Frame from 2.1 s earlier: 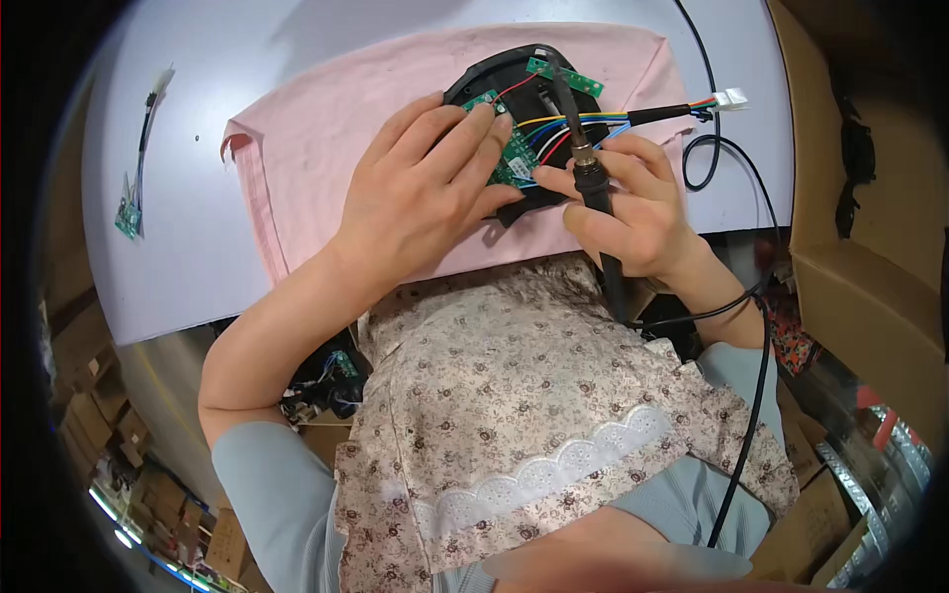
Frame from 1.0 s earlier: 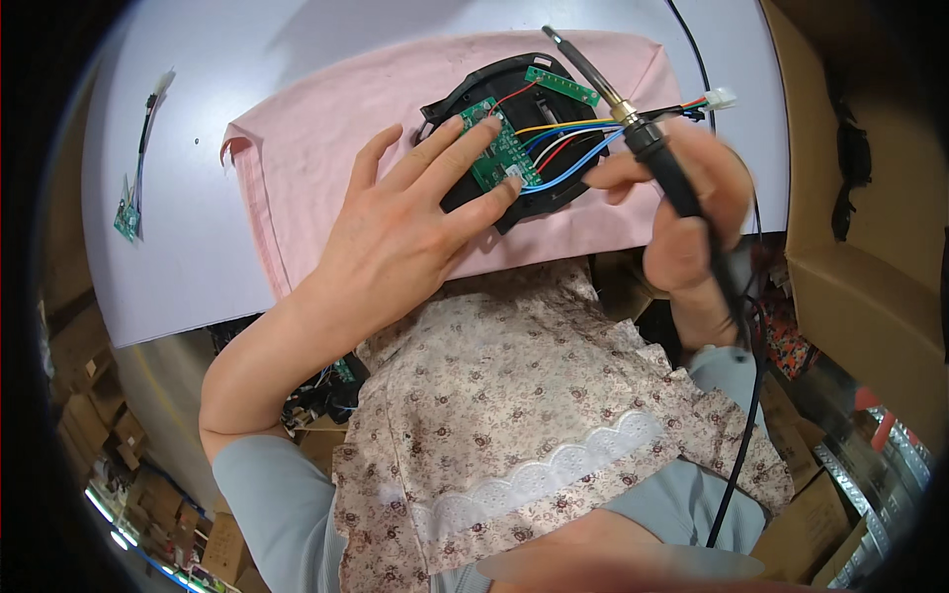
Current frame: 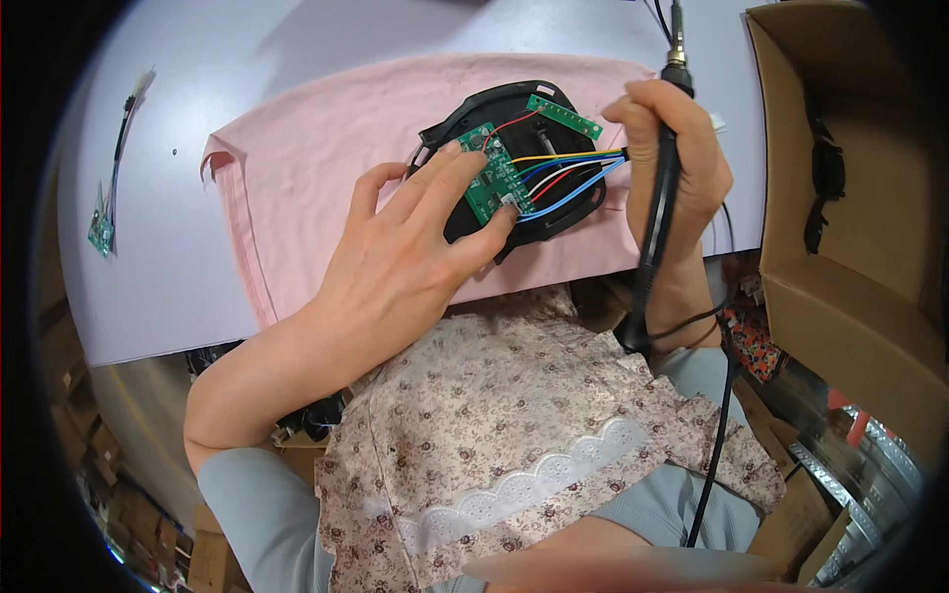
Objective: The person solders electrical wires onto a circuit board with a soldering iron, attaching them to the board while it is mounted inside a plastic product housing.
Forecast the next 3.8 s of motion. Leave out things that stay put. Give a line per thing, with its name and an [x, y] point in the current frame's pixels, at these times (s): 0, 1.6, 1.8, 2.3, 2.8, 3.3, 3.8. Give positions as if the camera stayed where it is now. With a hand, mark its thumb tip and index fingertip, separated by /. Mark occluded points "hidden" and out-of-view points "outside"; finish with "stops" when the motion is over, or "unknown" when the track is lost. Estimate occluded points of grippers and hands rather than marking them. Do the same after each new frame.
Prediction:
black soldering iron: [669, 148] [651, 179] [645, 168] [643, 163] [643, 155] stops
right hand: [601, 118]/[633, 100] [650, 148]/[671, 167] [633, 133]/[664, 157] [630, 121]/[659, 160] [635, 110]/[656, 154] stops

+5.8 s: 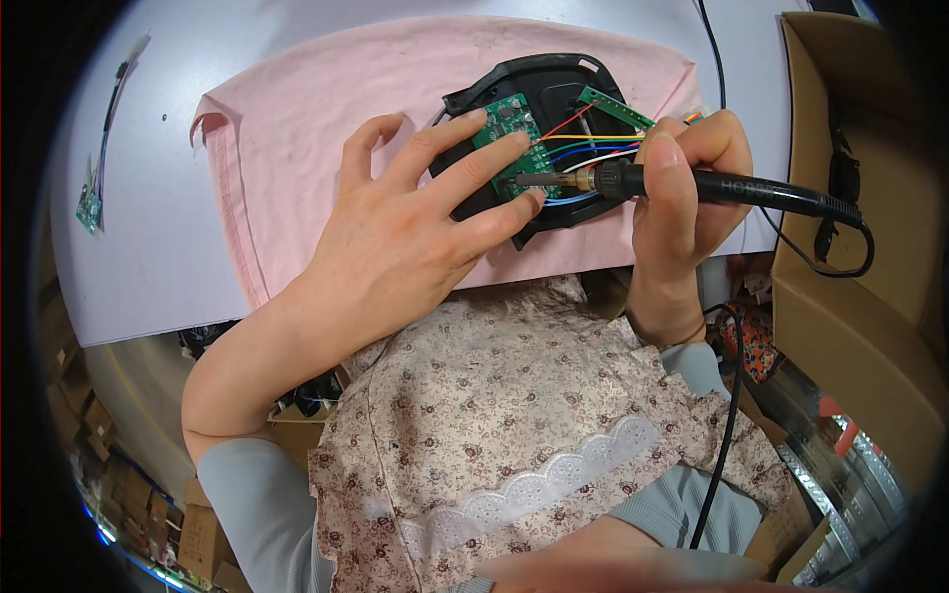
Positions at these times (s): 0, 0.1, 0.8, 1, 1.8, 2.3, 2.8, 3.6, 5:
black soldering iron: [664, 182] [664, 183] [662, 184] [672, 187] [698, 204] [697, 202] [698, 204] [786, 220] [758, 190]
right hand: [651, 137]/[676, 172] [649, 138]/[675, 173] [644, 140]/[673, 177] [662, 144]/[682, 175] [696, 163]/[703, 195] [691, 162]/[700, 194] [694, 166]/[700, 194] [789, 228]/[791, 167] [704, 131]/[784, 166]

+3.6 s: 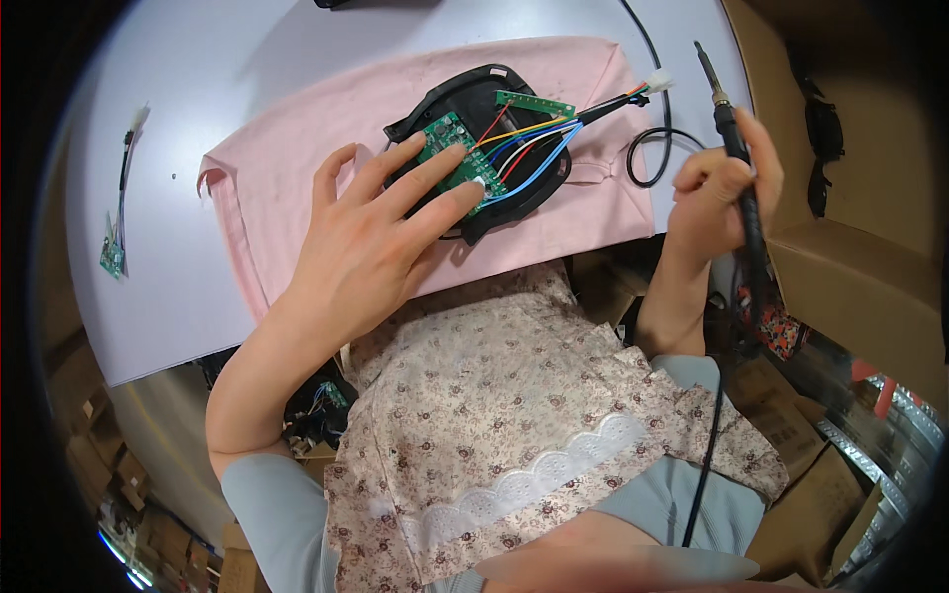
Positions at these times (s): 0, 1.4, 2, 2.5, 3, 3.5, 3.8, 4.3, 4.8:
black soldering iron: [738, 163] [712, 146] [615, 114] [606, 116] [601, 124] [589, 128] [590, 130] [587, 134] [591, 123]
green circuit board with coloured wires: [461, 160] [456, 160] [474, 193] [458, 179] [460, 171] [477, 186] [491, 198] [482, 195] [473, 192]
left hand: [433, 241]/[473, 194] [483, 231]/[514, 169] [499, 220]/[482, 152] [402, 107]/[419, 57] [440, 128]/[435, 110] [456, 145]/[464, 121] [489, 161]/[502, 141] [514, 170]/[514, 148] [489, 202]/[489, 159]
right hand: [738, 167]/[735, 112] [641, 103]/[731, 115] [472, 180]/[560, 120] [544, 115]/[571, 105] [526, 135]/[574, 108] [521, 147]/[559, 121] [523, 147]/[559, 122] [532, 141]/[560, 126] [529, 135]/[562, 123]

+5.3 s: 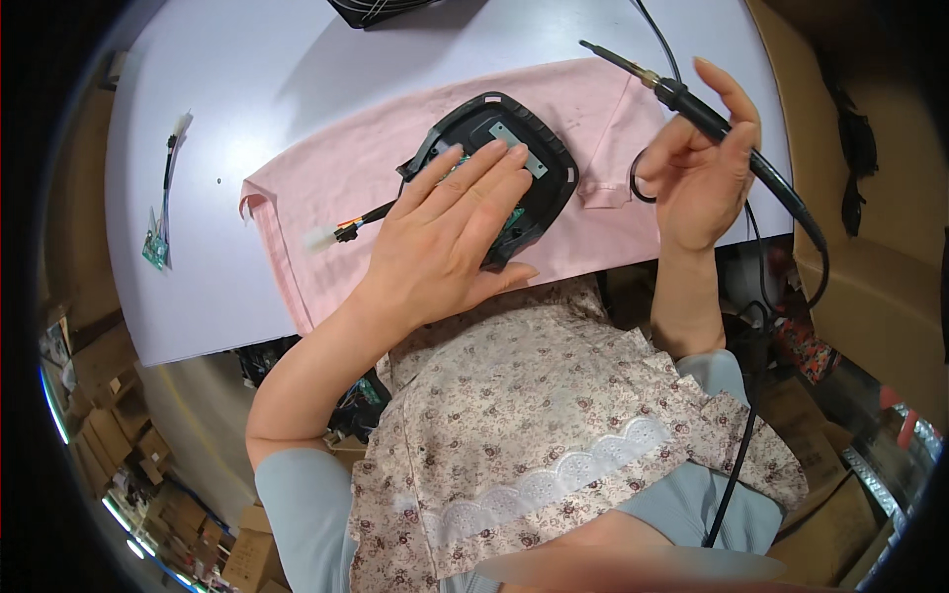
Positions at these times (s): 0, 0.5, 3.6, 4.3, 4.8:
black soldering iron: [712, 125] [720, 140] [674, 157] [676, 158] [683, 143]
black plastic housing: [492, 175] [492, 156] [490, 157] [492, 157] [498, 159]
green circuit board with coloured wires: [506, 225] [507, 202] [440, 159] [441, 158] [445, 153]
left hand: [523, 268]/[523, 177] [520, 230]/[516, 168] [515, 230]/[517, 175] stops
right hand: [755, 132]/[685, 71] [708, 113]/[701, 112] [665, 125]/[681, 152] [664, 127]/[681, 152] [681, 119]/[689, 134]

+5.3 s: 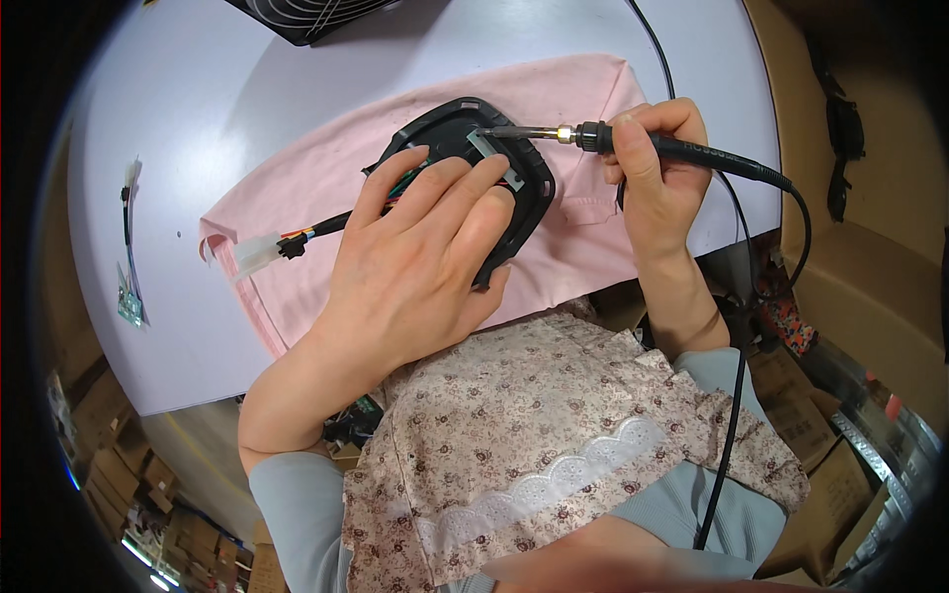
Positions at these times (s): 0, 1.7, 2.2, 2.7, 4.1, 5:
black soldering iron: [641, 142] [639, 144] hidden hidden [738, 166] [845, 150]
black plastic housing: [466, 185] [466, 184] [465, 183] [464, 184] [493, 185] [316, 213]
green circuit board with coloured wires: [408, 181] [412, 176] [411, 174] [410, 176] [445, 168] [329, 233]
left hand: [493, 259]/[494, 207] [492, 255]/[499, 197] [492, 255]/[499, 197] [492, 255]/[497, 199] [504, 286]/[517, 212] [231, 214]/[227, 192]

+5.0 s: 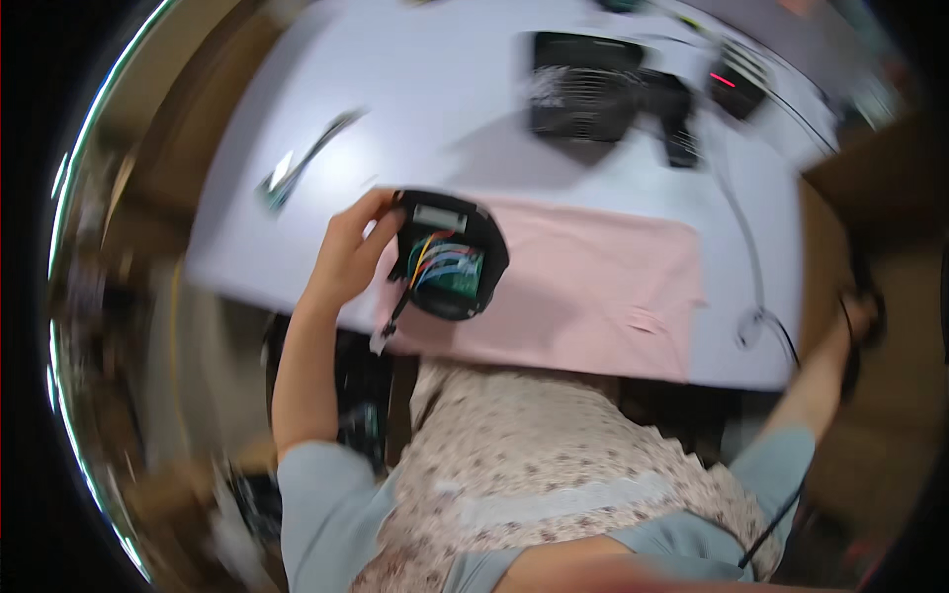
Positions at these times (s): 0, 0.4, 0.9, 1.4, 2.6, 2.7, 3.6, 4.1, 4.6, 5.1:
black soldering iron: [856, 323] [866, 272] [777, 253] [672, 244] [651, 256] stops
black plastic housing: [449, 252] [304, 409] [365, 431] hidden hidden hidden hidden hidden hidden hidden
green circuit board with coloured wires: [451, 268] [308, 408] [368, 428] hidden hidden hidden hidden hidden hidden hidden
black plastic housing: [869, 314] [835, 274] [719, 180] [595, 250] [574, 264] stops
green circuit board with coloured wires: [277, 188] [277, 188] [277, 188] [277, 188] [551, 273] stops
left hand: [399, 216]/[401, 203] [282, 419]/[279, 419] [343, 420]/[338, 417] [250, 269]/[218, 246] [543, 315]/[552, 259] [542, 317]/[549, 264] [543, 308]/[551, 260] [546, 309]/[551, 254] [539, 302]/[549, 258] [534, 297]/[550, 253]
right hand: [847, 283]/[864, 288] [859, 248]/[869, 255] [761, 222]/[766, 212] [640, 242]/[651, 228] [606, 265]/[630, 247] [606, 264]/[629, 244] [607, 270]/[630, 247] stops

